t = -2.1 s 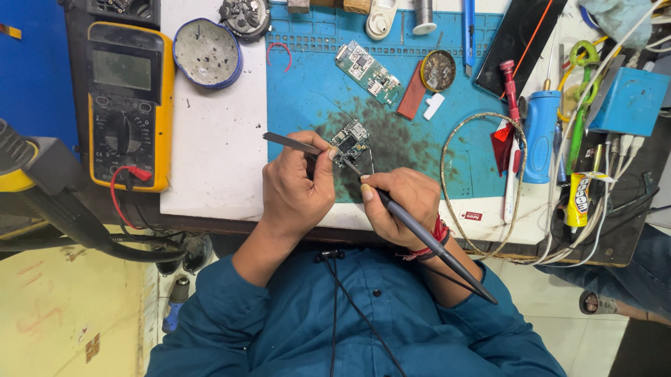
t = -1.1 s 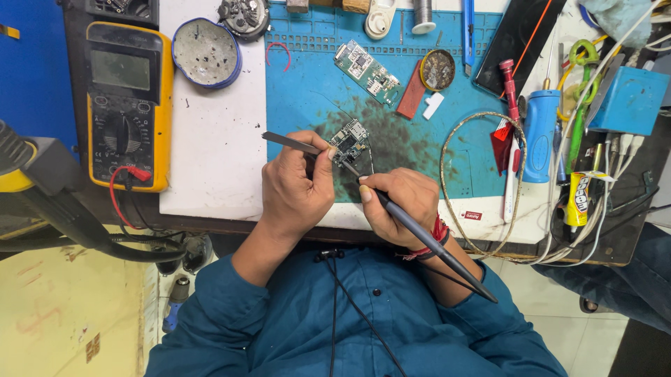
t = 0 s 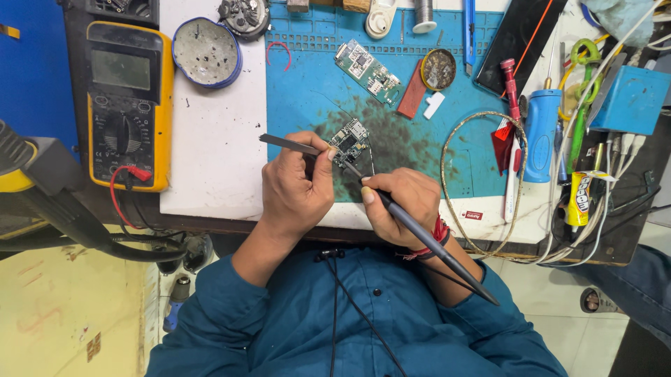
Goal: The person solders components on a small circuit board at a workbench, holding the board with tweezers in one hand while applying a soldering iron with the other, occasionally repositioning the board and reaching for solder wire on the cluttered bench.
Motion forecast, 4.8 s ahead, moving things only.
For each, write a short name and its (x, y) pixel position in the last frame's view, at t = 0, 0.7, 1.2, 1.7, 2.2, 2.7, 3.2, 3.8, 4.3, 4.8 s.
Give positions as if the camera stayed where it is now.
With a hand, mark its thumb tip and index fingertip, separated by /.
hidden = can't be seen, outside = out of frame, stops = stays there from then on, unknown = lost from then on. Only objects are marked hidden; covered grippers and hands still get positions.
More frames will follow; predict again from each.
grey soldering iron: (417, 229) (416, 229) (416, 229) (382, 212) (394, 195) (402, 206) (403, 205) (422, 199) (417, 211) (413, 213)
metal tweezers: (298, 147) (298, 145) (298, 145) (297, 146) (186, 117) (156, 62) (134, 66) (264, 138) (293, 149) (294, 149)
small dark square circuit board: (349, 141) (349, 141) (349, 141) (345, 139) (335, 139) stops
left hand: (330, 148)/(320, 144) (329, 148)/(321, 144) (330, 148)/(320, 144) (327, 148)/(319, 143) (244, 100)/(238, 89) (201, 55)/(195, 51) (195, 45)/(188, 52) (311, 137)/(305, 134) (330, 149)/(325, 147) (329, 148)/(324, 146)
right hand: (366, 187)/(369, 181) (363, 185)/(366, 179) (364, 184)/(368, 178) (352, 179)/(356, 158) (366, 176)/(387, 150) (367, 174)/(379, 158) (367, 174)/(380, 159) (379, 175)/(387, 162) (373, 180)/(376, 175) (365, 181)/(371, 174)

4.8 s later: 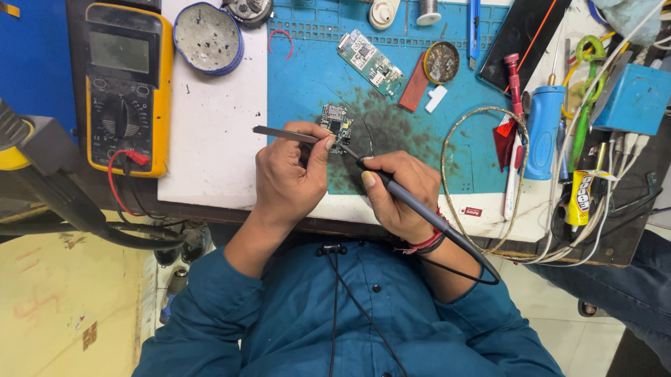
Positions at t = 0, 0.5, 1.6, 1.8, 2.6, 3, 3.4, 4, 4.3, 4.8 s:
metal tweezers: (294, 136) (291, 134) (291, 132) (291, 132) (292, 133) (290, 133) (291, 132) (288, 135) (267, 103) (292, 103)
left hand: (329, 136)/(324, 134) (327, 135)/(322, 134) (328, 135)/(321, 133) (327, 135)/(322, 134) (328, 135)/(323, 133) (327, 136)/(322, 134) (328, 135)/(323, 133) (326, 136)/(321, 134) (297, 123)/(286, 114) outside/(310, 355)

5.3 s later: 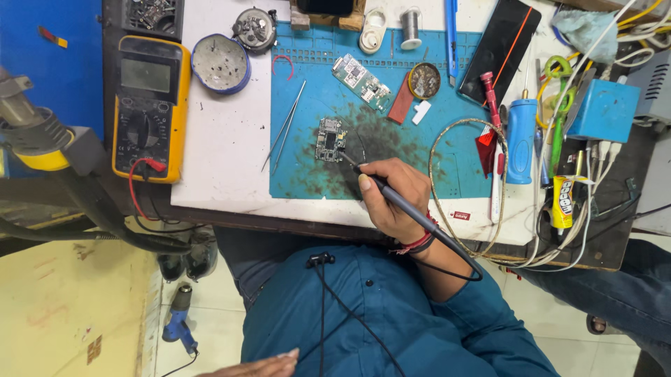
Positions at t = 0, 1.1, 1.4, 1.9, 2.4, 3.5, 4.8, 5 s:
grey soldering iron: (405, 206) (405, 202) (401, 202) (402, 203) (421, 192) (412, 198) stops
small dark square circuit board: (330, 139) (330, 139) (330, 139) (330, 139) (330, 139) (343, 139) stops
left hand: outside/(301, 357) (239, 376)/(281, 357) (265, 368)/(311, 352) (271, 343)/(302, 317) (322, 163)/(326, 109) (344, 162)/(330, 122) (344, 162)/(333, 127) (344, 162)/(333, 127)
right hand: (363, 175)/(366, 169) (363, 173)/(366, 166) (359, 172)/(363, 166) (361, 172)/(363, 167) (386, 161)/(398, 148) (372, 166)/(378, 162) stops

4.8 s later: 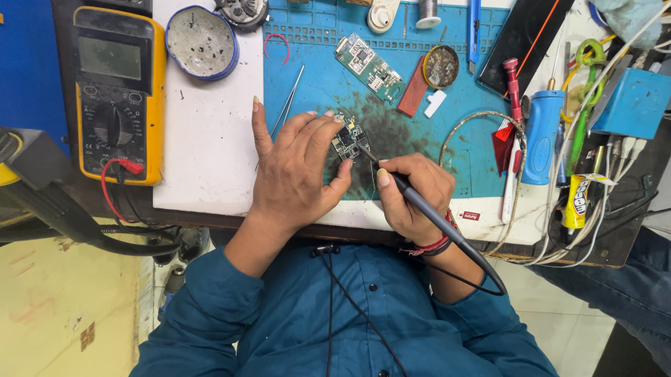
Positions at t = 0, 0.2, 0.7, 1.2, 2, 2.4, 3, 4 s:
left hand: (348, 162)/(337, 124) (348, 162)/(337, 124) (347, 161)/(337, 125) (346, 161)/(337, 123) (341, 162)/(344, 144) (342, 163)/(345, 145) (340, 163)/(346, 144) (352, 160)/(345, 125)

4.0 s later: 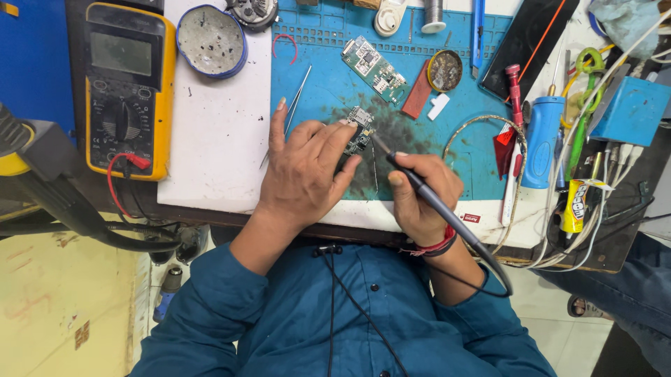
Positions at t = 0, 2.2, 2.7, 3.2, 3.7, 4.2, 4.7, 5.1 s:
grey soldering iron: (437, 204) (448, 196) (420, 129) (395, 67) (372, 12) (378, 16) (431, 34) (455, 200)
right hand: (389, 171)/(402, 160) (419, 143)/(437, 119) unknown

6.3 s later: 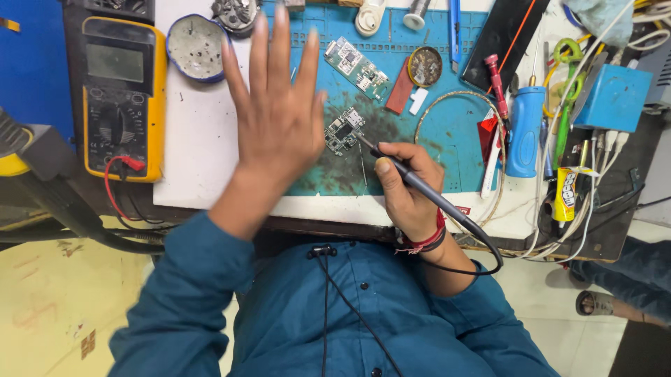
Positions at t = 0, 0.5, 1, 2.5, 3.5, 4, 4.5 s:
left hand: (320, 97)/(310, 45) (318, 40)/outside unknown

